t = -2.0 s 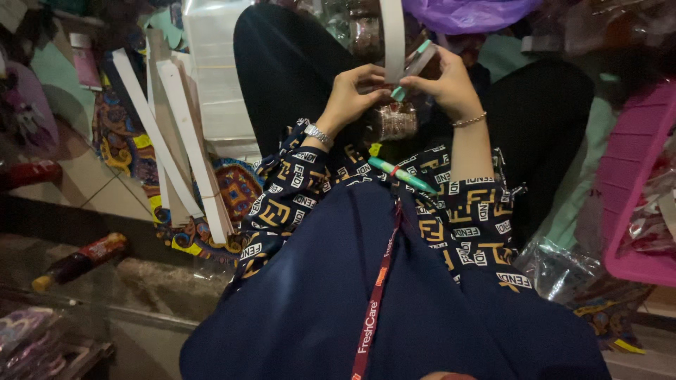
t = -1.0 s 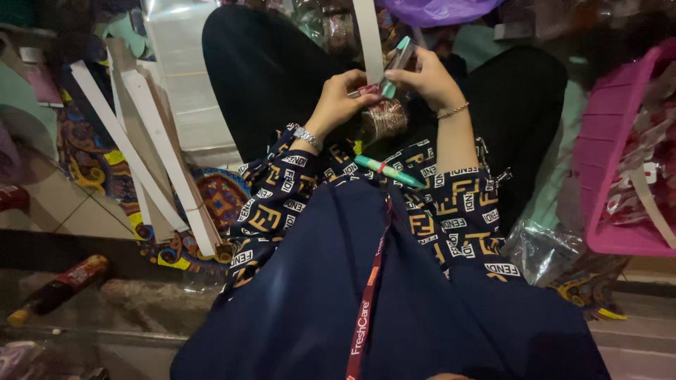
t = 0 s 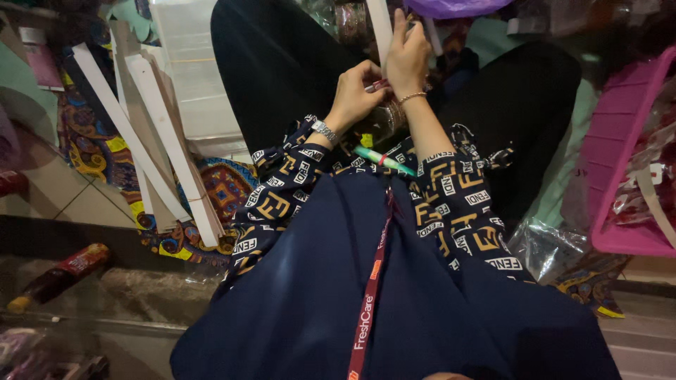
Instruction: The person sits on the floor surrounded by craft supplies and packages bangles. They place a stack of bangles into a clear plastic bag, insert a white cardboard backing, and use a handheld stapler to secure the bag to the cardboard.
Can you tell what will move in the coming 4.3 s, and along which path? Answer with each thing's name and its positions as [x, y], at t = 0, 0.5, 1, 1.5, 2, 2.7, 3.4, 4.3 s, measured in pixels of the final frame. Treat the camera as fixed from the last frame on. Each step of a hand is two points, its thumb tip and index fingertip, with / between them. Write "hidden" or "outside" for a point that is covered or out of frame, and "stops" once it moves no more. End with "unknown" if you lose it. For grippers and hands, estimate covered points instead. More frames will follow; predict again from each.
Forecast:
mint green stapler: [410, 23] [414, 28] [400, 22] hidden hidden [581, 59] [502, 57] [455, 45]
bag of gold bangles: [386, 114] [396, 110] [388, 114] [397, 109] [399, 104] [399, 105] [397, 113] [393, 108]
white cardboard strip: [380, 28] [383, 36] [373, 30] [373, 34] [364, 18] [379, 30] [388, 45] [390, 44]
bag of pink bangles: hidden hidden hidden hidden hidden [501, 82] [445, 88] [418, 94]
left hand: [388, 89]/[381, 82] [394, 86]/[377, 79] [387, 87]/[374, 84] [395, 90]/[379, 82] [387, 83]/[376, 78] [387, 82]/[389, 62] [385, 87]/[394, 66] [381, 60]/[388, 73]
right hand: [399, 16]/[400, 41] [407, 15]/[407, 39] [387, 19]/[393, 42] [406, 10]/[404, 24] unknown

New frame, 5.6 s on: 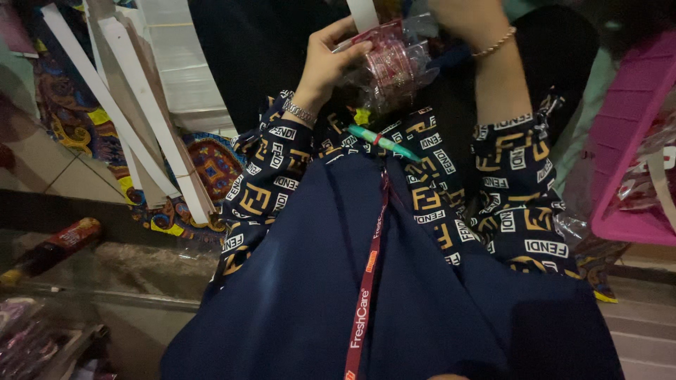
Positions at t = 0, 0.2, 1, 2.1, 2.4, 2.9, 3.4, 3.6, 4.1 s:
mint green stapler: hidden hidden [402, 19] [420, 86] [411, 115] [418, 130] [394, 147] [386, 165] [379, 180]
white cardboard strip: [363, 14] [357, 10] [353, 3] [270, 81] stops
bag of pink bangles: [393, 60] [390, 59] [392, 62] [368, 118] [352, 144] [353, 167] [350, 175] [348, 179] [346, 183]
left hand: [371, 48]/[368, 17] [371, 45]/[365, 13] [367, 38]/[363, 7] [377, 89]/[383, 80] [379, 110]/[383, 108] [384, 123]/[381, 125] [380, 136]/[379, 137] [377, 158]/[381, 146] [375, 168]/[377, 158]

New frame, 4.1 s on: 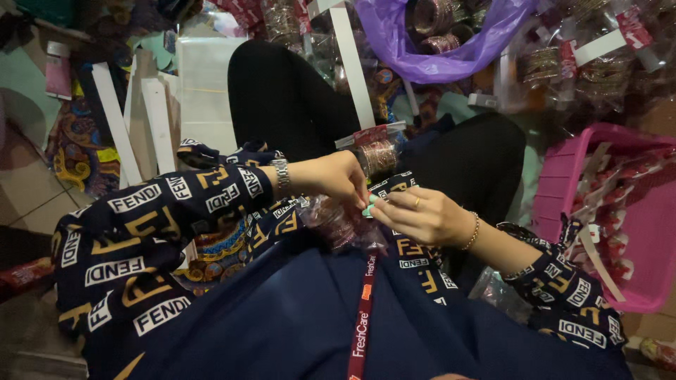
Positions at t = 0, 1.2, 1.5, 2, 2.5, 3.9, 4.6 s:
mint green stapler: [375, 208] [453, 129] [405, 152] [381, 149] [479, 121] [418, 93] [400, 96]
white cardboard strip: [353, 69] [353, 69] [353, 69] [353, 69] [353, 69] [353, 69] [378, 68]
bag of pink bangles: [340, 222] [349, 179] [352, 171] [360, 173] [362, 135] [378, 118] [378, 117]
left hand: [366, 209]/[368, 202] [360, 150]/[361, 152] [363, 145]/[364, 145] [364, 154]/[365, 146] [348, 100]/[353, 96] [366, 102]/[363, 90] [365, 100]/[359, 93]
right hand: [390, 218]/[374, 214] [455, 136]/[465, 120] [384, 155]/[397, 153] [367, 157]/[374, 146] [454, 128]/[469, 120] [420, 91]/[443, 75] [473, 92]/[484, 93]

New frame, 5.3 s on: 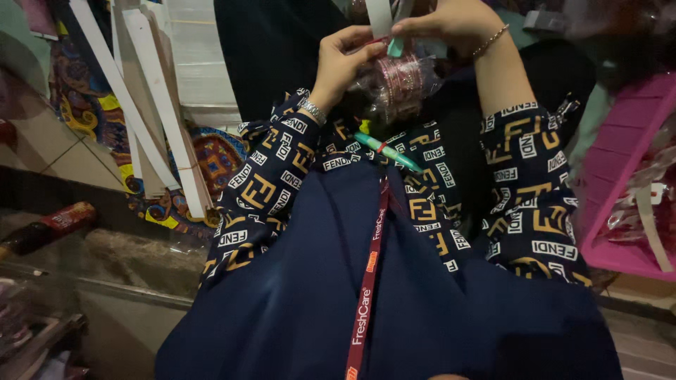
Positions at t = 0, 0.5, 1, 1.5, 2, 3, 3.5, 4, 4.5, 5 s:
mint green stapler: [400, 30] [395, 25] [399, 19] [562, 59] outside [539, 53] [543, 54] [538, 56] [537, 60] [542, 68]
bag of gold bangles: [399, 103] [397, 101] [396, 105] [398, 85] [372, 61] [426, 26] [433, 24] [428, 28] [426, 29] [423, 43]
white cardboard strip: [379, 17] [376, 11] [369, 15] [564, 232] [591, 157] [625, 62] [615, 70] [614, 72] [611, 74] [619, 16]
bag of pink bangles: [399, 77] [401, 74] [400, 76] [417, 92] [464, 39] [488, 28] [495, 30] [492, 32] [493, 37] [475, 45]
left hand: [384, 46]/[381, 32] [379, 37]/[381, 33] [387, 57]/[385, 37] [428, 75]/[433, 61] outside [414, 25]/[424, 9] [414, 31]/[428, 5] [409, 38]/[426, 3] [407, 43]/[427, 1] [407, 32]/[414, 1]
right hand: [394, 32]/[396, 22] [387, 21]/[395, 10] [398, 14]/outside [506, 69]/[522, 35] outside/[545, 8] [517, 40]/[527, 35] [518, 44]/[531, 42] [514, 42]/[521, 39] [513, 47]/[522, 43] [512, 51]/[529, 47]

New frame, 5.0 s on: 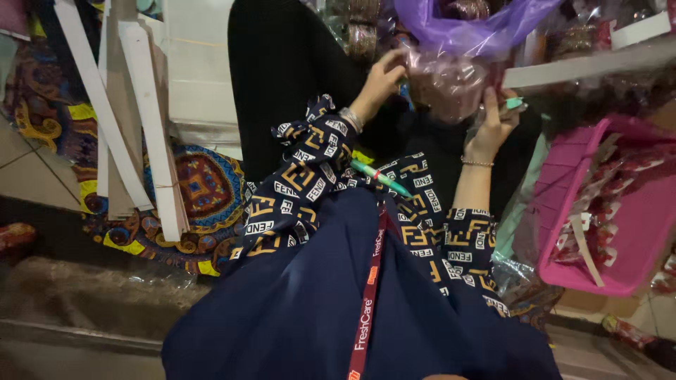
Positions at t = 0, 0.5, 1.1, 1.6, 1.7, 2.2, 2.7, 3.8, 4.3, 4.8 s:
mint green stapler: [512, 107] [438, 114] [410, 118] [439, 126] [471, 129] [528, 119] [521, 118] [535, 144] [516, 117] [467, 97]
bag of gold bangles: [428, 76] [403, 82] [409, 85] [399, 86] [409, 78] [422, 86] [418, 96] [396, 52] [396, 52] [406, 64]
white cardboard strip: [589, 65] [393, 174] [447, 55] [307, 5] outside outside outside outside outside [357, 2]
bag of pink bangles: [459, 84] hidden hidden [412, 117] [432, 98] [482, 89] [482, 83] [515, 96] [508, 75] [459, 78]
left hand: [402, 68]/[409, 44] [401, 110]/[424, 97] [403, 87]/[402, 87] [388, 57]/[387, 68] [400, 66]/[396, 61] [404, 78]/[411, 62] [399, 78]/[397, 63] [378, 38]/[372, 27] [378, 40]/[372, 35] [389, 47]/[383, 41]
right hand: [489, 92]/[501, 90] [429, 108]/[425, 101] [389, 114]/[408, 109] [433, 111]/[428, 108] [463, 105]/[465, 103] [508, 97]/[522, 92] [509, 95]/[522, 93] [541, 120]/[557, 121] [517, 96]/[533, 91] [472, 79]/[460, 75]

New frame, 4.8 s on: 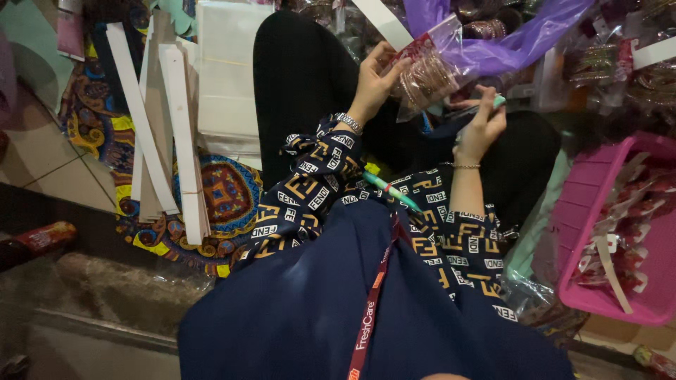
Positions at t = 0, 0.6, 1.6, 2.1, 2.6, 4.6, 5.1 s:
mint green stapler: [488, 109] [473, 108] [486, 97] [482, 88] [487, 94] hidden hidden
bag of gold bangles: [427, 76] [429, 103] [439, 99] [435, 105] [436, 106] [437, 104] [460, 93]
white cardboard strip: [380, 18] [426, 21] [452, 25] [437, 23] [441, 30] [480, 34] [516, 37]
clear bangle bag with red header: hidden hidden hidden hidden hidden [314, 14] [357, 20]
left hand: [410, 60]/[404, 55] [421, 78]/[417, 61] [426, 88]/[427, 81] [424, 92]/[423, 83] [426, 92]/[425, 83] [304, 14]/[302, 6] [346, 15]/outside
right hand: [494, 91]/[481, 87] [451, 115]/[458, 83] [477, 99]/[490, 85] [476, 90]/[488, 82] [480, 93]/[492, 89] [474, 90]/[476, 90] [498, 87]/[494, 99]

